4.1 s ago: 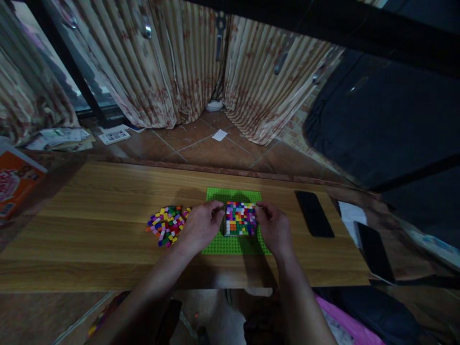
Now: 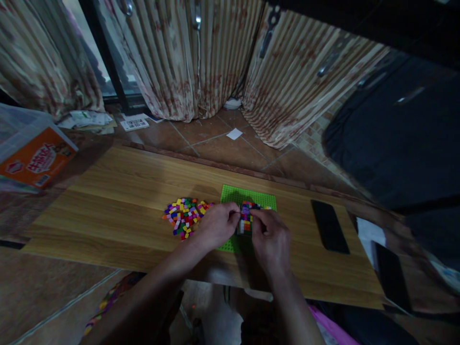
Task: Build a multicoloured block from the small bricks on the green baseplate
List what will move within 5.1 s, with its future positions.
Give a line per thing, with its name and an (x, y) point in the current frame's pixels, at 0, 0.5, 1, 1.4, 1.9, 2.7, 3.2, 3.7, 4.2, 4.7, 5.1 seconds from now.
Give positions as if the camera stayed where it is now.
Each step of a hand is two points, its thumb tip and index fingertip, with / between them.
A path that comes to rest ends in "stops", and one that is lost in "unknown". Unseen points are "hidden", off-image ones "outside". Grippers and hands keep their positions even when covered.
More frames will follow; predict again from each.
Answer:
left hand: (238, 214)/(242, 220) (238, 215)/(244, 219) (238, 215)/(244, 218) (238, 214)/(243, 217) (243, 203)/(242, 196) (248, 201)/(252, 203) (255, 204)/(253, 205) (252, 203)/(252, 204) (246, 200)/(252, 202) stops
right hand: (256, 217)/(247, 213) (255, 219)/(244, 211) (255, 220)/(242, 211) (257, 218)/(245, 211) (278, 202)/(273, 203) (267, 205)/(259, 203) (261, 201)/(255, 200) (260, 201)/(254, 202) (265, 200)/(255, 201) stops

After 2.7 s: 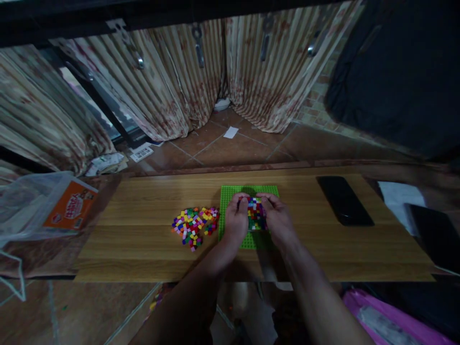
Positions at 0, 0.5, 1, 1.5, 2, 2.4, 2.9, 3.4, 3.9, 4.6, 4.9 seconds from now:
left hand: (244, 198)/(250, 198) (250, 198)/(250, 199) (248, 198)/(250, 199) (241, 197)/(248, 198) (241, 198)/(247, 198) (240, 198)/(248, 198) (243, 197)/(249, 199) (244, 199)/(250, 202) (233, 194)/(239, 192) (164, 185)/(169, 186) (161, 188)/(166, 187)
right hand: (262, 196)/(256, 197) (255, 194)/(252, 194) (254, 194)/(251, 196) (260, 192)/(253, 195) (259, 192)/(251, 196) (260, 193)/(251, 197) (256, 194)/(251, 198) (251, 196)/(250, 197) (258, 194)/(258, 191) (205, 233)/(201, 216) (197, 227)/(204, 206)

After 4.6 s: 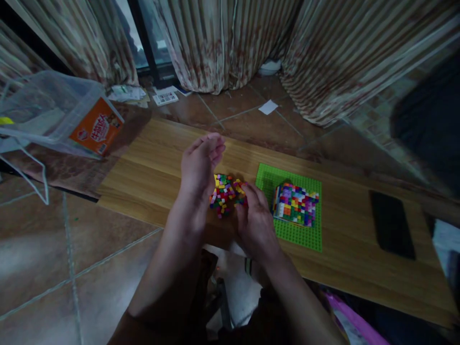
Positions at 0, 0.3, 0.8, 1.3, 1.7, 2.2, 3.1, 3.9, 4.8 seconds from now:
left hand: (218, 134)/(219, 138) (213, 136)/(217, 138) (212, 139)/(214, 140) (215, 137)/(216, 139) (218, 140)/(219, 142) (221, 141)/(221, 142) (222, 141)/(222, 144) (252, 180)/(255, 176) (251, 178)/(254, 176)
right hand: (239, 204)/(238, 184) (228, 194)/(240, 175) (219, 195)/(229, 178) (237, 192)/(238, 180) (213, 226)/(212, 233) (219, 214)/(216, 220) (225, 204)/(221, 207) (250, 182)/(249, 177) (249, 183)/(250, 174)

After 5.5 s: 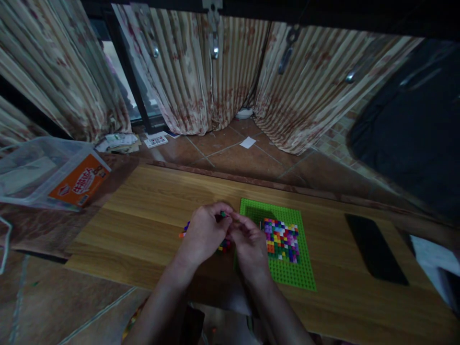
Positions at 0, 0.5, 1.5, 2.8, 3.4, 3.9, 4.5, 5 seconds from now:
left hand: (230, 219)/(236, 218) (240, 224)/(247, 229) (234, 214)/(240, 215) (225, 217)/(227, 223) (197, 227)/(195, 232) (200, 233)/(202, 238) (195, 225)/(206, 223) (193, 216)/(201, 219)
right hand: (229, 224)/(229, 215) (242, 217)/(237, 224) (231, 222)/(229, 226) (230, 222)/(230, 226) (229, 225)/(230, 225) (219, 232)/(213, 232) (219, 232)/(213, 227) (202, 245)/(193, 248)

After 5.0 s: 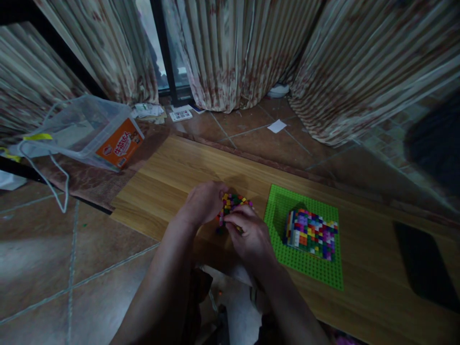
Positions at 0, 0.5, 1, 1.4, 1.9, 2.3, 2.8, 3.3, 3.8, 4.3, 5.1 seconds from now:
left hand: (222, 192)/(229, 197) (219, 193)/(223, 201) (214, 192)/(222, 192) (237, 200)/(237, 211) (243, 199)/(242, 214) (227, 201)/(228, 208) (219, 196)/(223, 201) (217, 189)/(217, 198) (231, 203)/(235, 208) (235, 202)/(239, 207) (226, 207)/(232, 209)
right hand: (230, 221)/(220, 223) (223, 223)/(218, 223) (223, 215)/(219, 218) (245, 198)/(238, 198) (249, 197)/(244, 197) (250, 205)/(246, 206) (227, 213)/(223, 214) (215, 218)/(217, 220) (237, 205)/(235, 205) (244, 202)/(238, 201) (242, 209)/(236, 206)

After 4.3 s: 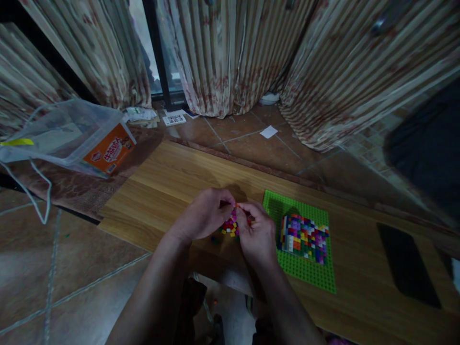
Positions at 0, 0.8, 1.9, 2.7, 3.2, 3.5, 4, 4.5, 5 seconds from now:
small violet brick: hidden hidden hidden hidden hidden hidden hidden (249, 228) (247, 218)
left hand: (231, 209)/(234, 214) (222, 214)/(227, 216) (211, 199)/(212, 208) (241, 198)/(247, 202) (221, 210)/(228, 213) (219, 209)/(228, 211) (220, 206)/(228, 211) (240, 208)/(240, 215) (245, 213)/(249, 217)
right hand: (239, 209)/(233, 208) (237, 215)/(231, 213) (216, 212)/(212, 211) (254, 204)/(251, 203) (250, 216)/(245, 215) (249, 221)/(243, 218) (256, 239)/(246, 230) (254, 231)/(248, 216) (251, 218)/(253, 210)

